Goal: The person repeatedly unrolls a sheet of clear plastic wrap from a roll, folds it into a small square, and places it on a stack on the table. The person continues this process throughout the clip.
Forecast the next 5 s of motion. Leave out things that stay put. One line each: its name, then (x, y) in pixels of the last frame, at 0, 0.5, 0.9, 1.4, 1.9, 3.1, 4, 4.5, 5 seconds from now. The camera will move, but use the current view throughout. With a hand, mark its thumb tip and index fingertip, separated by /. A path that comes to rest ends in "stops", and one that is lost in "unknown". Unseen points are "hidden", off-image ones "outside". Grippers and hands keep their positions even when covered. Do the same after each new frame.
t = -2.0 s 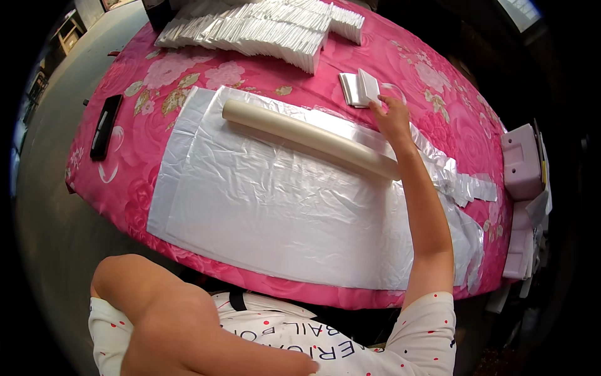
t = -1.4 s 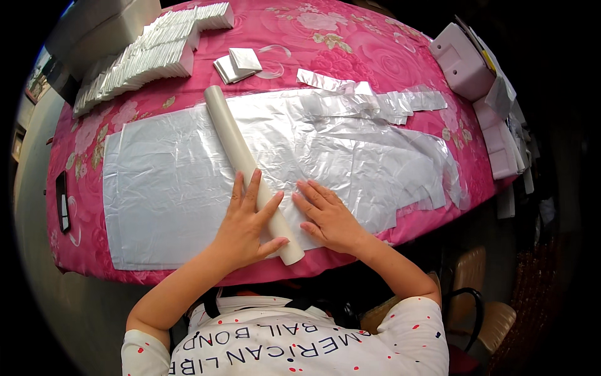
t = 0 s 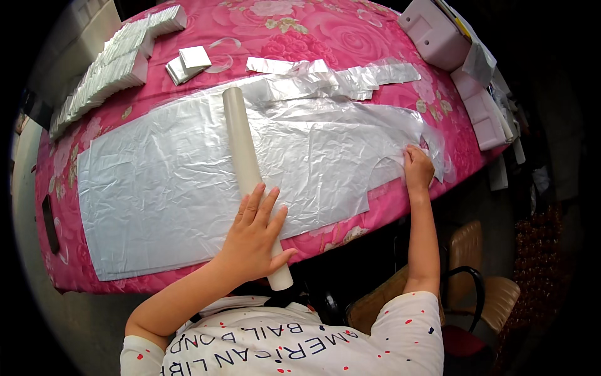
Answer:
thin translucent plastic bag: (277, 160) (264, 166) (231, 182) (235, 179) (229, 182) (211, 174) (222, 164) (209, 161) (197, 170)
left hand: (291, 251)/(284, 210) (267, 221)/(270, 207) (193, 226)/(201, 213) (202, 220)/(210, 215) (180, 216)/(186, 216) (250, 206)/(242, 170) (249, 206)/(240, 172) (249, 205)/(240, 172) (261, 200)/(251, 169)
right hand: (407, 153)/(410, 147) (265, 268)/(261, 254) (281, 206)/(275, 177) (412, 146)/(416, 136) (257, 285)/(277, 278) (286, 279)/(297, 273) (365, 51)/(349, 45) outside (104, 213)/(97, 190)

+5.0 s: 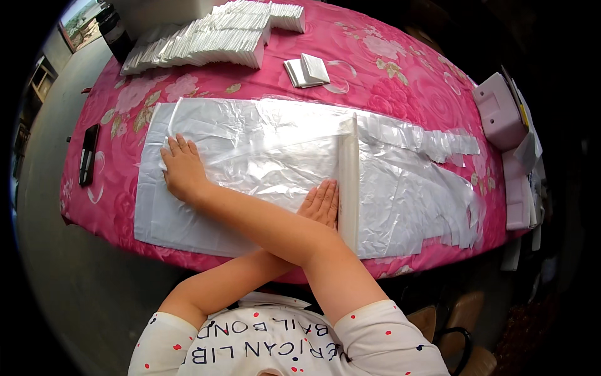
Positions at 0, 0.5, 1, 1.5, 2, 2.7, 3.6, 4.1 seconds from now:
long cream plastic tube: (349, 207) (349, 207) (340, 206) (254, 198) (204, 196) (164, 191) (214, 191) (228, 228)
thin translucent plastic bag: (272, 169) (260, 176) (260, 176) (217, 183) (196, 187) (167, 210) (218, 172) (237, 209)
left hand: (335, 218)/(336, 189) (314, 175)/(324, 155) (312, 125)/(323, 130) (170, 222)/(178, 213) (147, 244)/(152, 234) (178, 268)/(151, 243) (199, 300)/(221, 280) (201, 275)/(220, 282)
right hand: (165, 174)/(164, 148) (302, 221)/(295, 187) (340, 234)/(339, 204) (222, 303)/(194, 276) (204, 214)/(187, 185) (149, 170)/(150, 136) (186, 184)/(201, 158) (244, 157)/(254, 147)

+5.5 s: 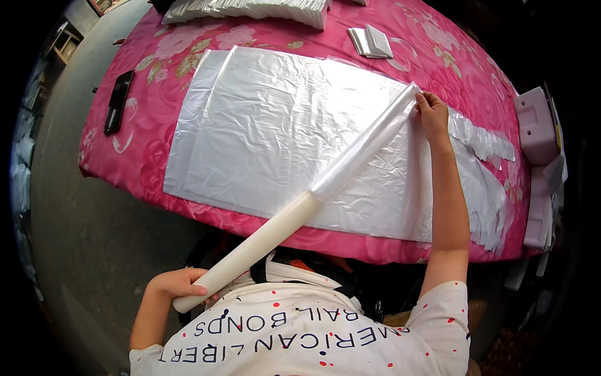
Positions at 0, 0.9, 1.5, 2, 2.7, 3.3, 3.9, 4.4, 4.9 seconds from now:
long cream plastic tube: (285, 222) (324, 176) (321, 184) (352, 85) stops
thin translucent plastic bag: (366, 146) (346, 134) (333, 147) (328, 163) (330, 177) (343, 141) (342, 140) (341, 138) (344, 153)
left hand: (207, 291)/(220, 286) (313, 258)/(330, 211) (318, 269)/(330, 227) (307, 248)/(325, 230) (298, 221)/(322, 191) (331, 191)/(329, 145) (336, 209)/(332, 156) (331, 204)/(331, 160) (319, 176)/(324, 168)
right hand: (414, 93)/(412, 95) (366, 85)/(366, 87) (349, 202)/(339, 174) (369, 107)/(360, 84) (336, 202)/(324, 186) (345, 160)/(341, 170) (343, 170)/(352, 162) (346, 166)/(356, 143) (355, 166)/(339, 147)

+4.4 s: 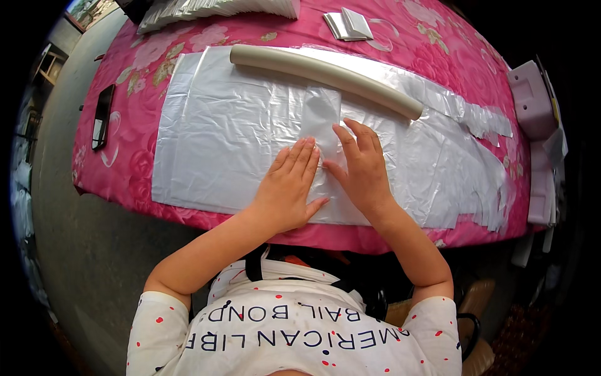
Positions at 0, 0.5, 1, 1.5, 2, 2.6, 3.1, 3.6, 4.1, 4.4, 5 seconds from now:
long cream plastic tube: (331, 73) (331, 73) (331, 73) (331, 73) (331, 73) (331, 73) (331, 73) (331, 73) (328, 75) (338, 135) (385, 169)
thin translucent plastic bag: (321, 127) (325, 141) (318, 187) (315, 151) (324, 147) (302, 146) (239, 249) (361, 18) (372, 31) stops
thin translucent plastic bag: (289, 132) (289, 132) (289, 132) (289, 132) (289, 132) (289, 132) (289, 132) (289, 132) (289, 132) (289, 132) (376, 148)
left hand: (320, 195)/(315, 150) (304, 168)/(308, 159) (294, 202)/(311, 182) (298, 153)/(282, 117) (339, 181)/(312, 121) (271, 214)/(275, 189) (245, 258)/(245, 253) (252, 251)/(253, 232) (260, 243)/(262, 221) (332, 219)/(339, 165) (387, 243)/(395, 193)
right hand: (331, 156)/(339, 130) (341, 154)/(322, 136) (336, 193)/(325, 181) (328, 152)/(334, 165) (327, 157)/(335, 166) (290, 155)/(294, 118) (242, 251)/(232, 233) (366, 23)/(367, 26) (374, 97)/(376, 80) (365, 205)/(368, 174) (481, 191)/(485, 183)

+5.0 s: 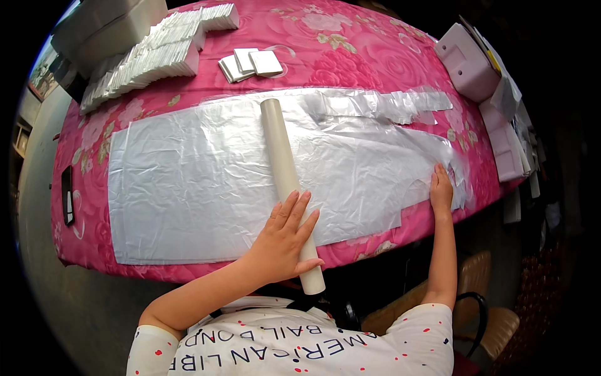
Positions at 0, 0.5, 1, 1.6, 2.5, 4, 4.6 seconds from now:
thin translucent plastic bag: (300, 172) (288, 177) (254, 195) (251, 190) (245, 177) (240, 173) (215, 170)
left hand: (322, 261)/(315, 212) (327, 253)/(326, 208) (164, 209)/(167, 200) (153, 200)/(154, 193) (289, 217)/(284, 180) (288, 219)/(288, 183) (292, 213)/(283, 182)
right hand: (431, 174)/(434, 165) (374, 196)/(383, 198) (306, 275)/(323, 258) (311, 281)/(327, 277) (306, 272)/(322, 270) (190, 33)/(183, 32) (182, 245)/(151, 243)

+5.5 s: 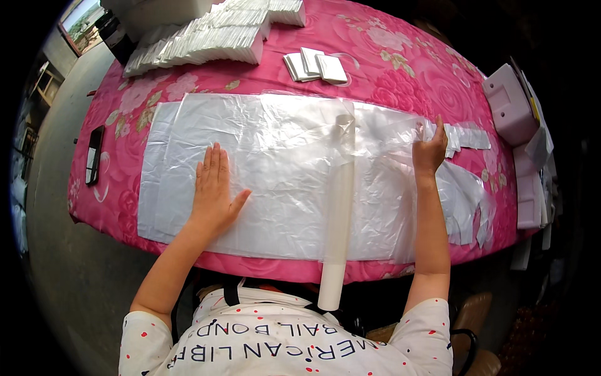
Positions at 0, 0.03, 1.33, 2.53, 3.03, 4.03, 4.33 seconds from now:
long cream plastic tube: (340, 211) (340, 211) (340, 211) (203, 208) (164, 204) (165, 192) (173, 192)
thin translucent plastic bag: (296, 177) (296, 177) (281, 179) (193, 199) (169, 217) (172, 175) (180, 174)
right hand: (417, 123)/(440, 116) (422, 125)/(444, 119) (355, 264)/(375, 222) (205, 207)/(189, 179) (162, 170)/(169, 128) (173, 211)/(190, 206) (185, 225)/(198, 221)

